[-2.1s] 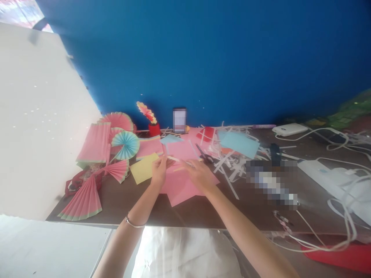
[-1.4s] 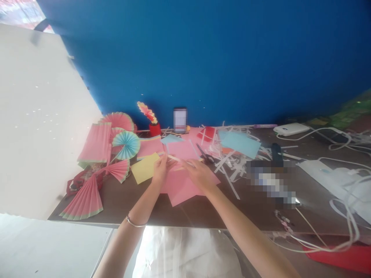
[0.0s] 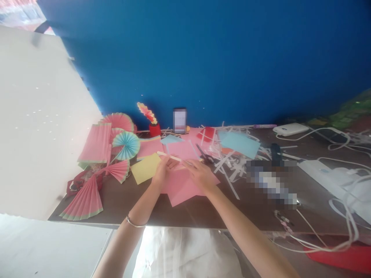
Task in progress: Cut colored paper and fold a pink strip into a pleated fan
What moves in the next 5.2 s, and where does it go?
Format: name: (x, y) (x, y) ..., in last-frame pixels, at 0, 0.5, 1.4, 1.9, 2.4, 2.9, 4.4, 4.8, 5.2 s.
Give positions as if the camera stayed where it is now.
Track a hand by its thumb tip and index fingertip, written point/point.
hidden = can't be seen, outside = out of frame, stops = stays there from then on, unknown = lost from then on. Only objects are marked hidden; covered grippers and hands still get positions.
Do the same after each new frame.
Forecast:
white double-sided tape roll: (191, 166) (190, 166) (191, 166) (191, 166) (193, 168) (190, 169) (190, 169) (201, 163) (205, 160)
narrow yellow paper strip: (169, 157) (169, 157) (165, 157) (168, 157) (167, 153) (165, 158) (164, 160) (159, 159) (157, 159)
left hand: (169, 154)/(174, 155) (177, 160)/(180, 159) (170, 156)/(172, 158) (173, 157)/(175, 155) (170, 156)/(169, 152) (178, 165)/(183, 165) (179, 168)/(182, 170) (162, 154)/(166, 156) (164, 159)/(160, 150)
right hand: (192, 167)/(181, 162) (189, 168)/(179, 160) (192, 167)/(181, 161) (190, 168)/(180, 161) (189, 164)/(187, 164) (187, 166)/(184, 166) (188, 168)/(184, 168) (201, 164)/(197, 162) (207, 157)/(204, 156)

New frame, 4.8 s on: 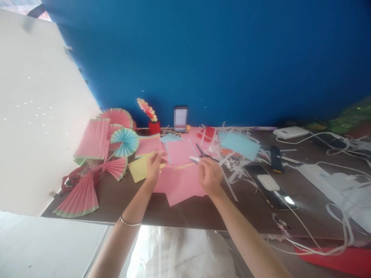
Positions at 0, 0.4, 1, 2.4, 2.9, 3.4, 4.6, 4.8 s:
white double-sided tape roll: (201, 163) (206, 160) (207, 159) (192, 166) (193, 167) (192, 166) (188, 168) (186, 167)
narrow yellow paper strip: (184, 166) (184, 166) (173, 159) (169, 153) (178, 149) (178, 157) (180, 160) (181, 158)
left hand: (161, 152)/(165, 154) (163, 157)/(159, 148) (171, 161)/(173, 162) (165, 163)/(168, 166) (167, 163)/(170, 165) (172, 161)/(174, 159) (177, 162)/(177, 158) (179, 163)/(181, 160)
right hand: (201, 164)/(197, 162) (208, 158)/(205, 156) (212, 155)/(210, 153) (191, 164)/(187, 161) (192, 164)/(187, 162) (191, 163)/(187, 161) (185, 166)/(180, 164) (186, 165)/(182, 165)

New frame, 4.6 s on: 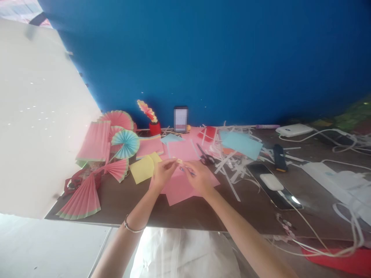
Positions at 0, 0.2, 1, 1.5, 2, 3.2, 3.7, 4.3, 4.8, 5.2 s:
white double-sided tape roll: (189, 169) (186, 168) (186, 170) (185, 170) (191, 168) (191, 168) (189, 168) (186, 168) (183, 183) (192, 165)
narrow yellow paper strip: (179, 161) (179, 159) (185, 158) (183, 159) (180, 160) (179, 161) (177, 160) (175, 158) (186, 177) (174, 158)
left hand: (177, 163)/(178, 159) (180, 164)/(181, 161) (182, 166)/(184, 163) (179, 165)/(180, 161) (174, 161)/(174, 157) (176, 159)/(178, 157) (173, 158)/(176, 157) (171, 156)/(176, 154) (177, 161)/(177, 161) (176, 159)/(179, 160)

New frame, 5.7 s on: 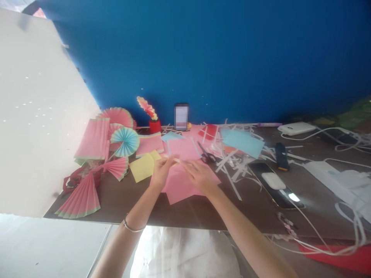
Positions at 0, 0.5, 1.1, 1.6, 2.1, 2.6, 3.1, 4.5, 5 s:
white double-sided tape roll: (189, 167) (190, 165) (191, 165) (190, 166) (197, 164) (197, 163) (197, 163) (200, 162) (201, 162)
left hand: (173, 156)/(178, 159) (167, 153)/(174, 155) (168, 152)/(174, 154) (173, 155)/(181, 157) (186, 167)/(180, 178) (187, 168)/(178, 177) (187, 170)/(179, 177) (187, 170)/(189, 177) (187, 171)/(192, 174)
right hand: (188, 168)/(180, 162) (193, 165)/(183, 160) (192, 166)/(182, 161) (189, 166)/(182, 161) (195, 161)/(190, 158) (196, 160)/(190, 158) (197, 159)/(192, 158) (200, 157)/(195, 156) (201, 157)/(195, 155)

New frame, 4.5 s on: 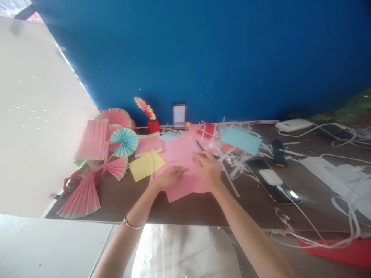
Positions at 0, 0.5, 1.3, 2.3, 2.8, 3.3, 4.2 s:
white double-sided tape roll: (198, 160) (199, 160) (191, 165) (187, 166) (187, 165) (187, 166) (190, 164)
narrow yellow paper strip: hidden hidden (168, 171) (161, 157) (171, 150) (168, 156) (171, 158)
left hand: (185, 169)/(188, 176) (185, 169)/(190, 172) (169, 153)/(179, 154) (170, 154)/(169, 154) (168, 154)/(170, 157) (167, 153)/(172, 155) (168, 151)/(177, 159)
right hand: (198, 156)/(193, 154) (199, 155)/(193, 154) (190, 164)/(184, 160) (188, 168)/(178, 164) (189, 166)/(179, 162) (186, 168)/(178, 164) (189, 164)/(181, 160)

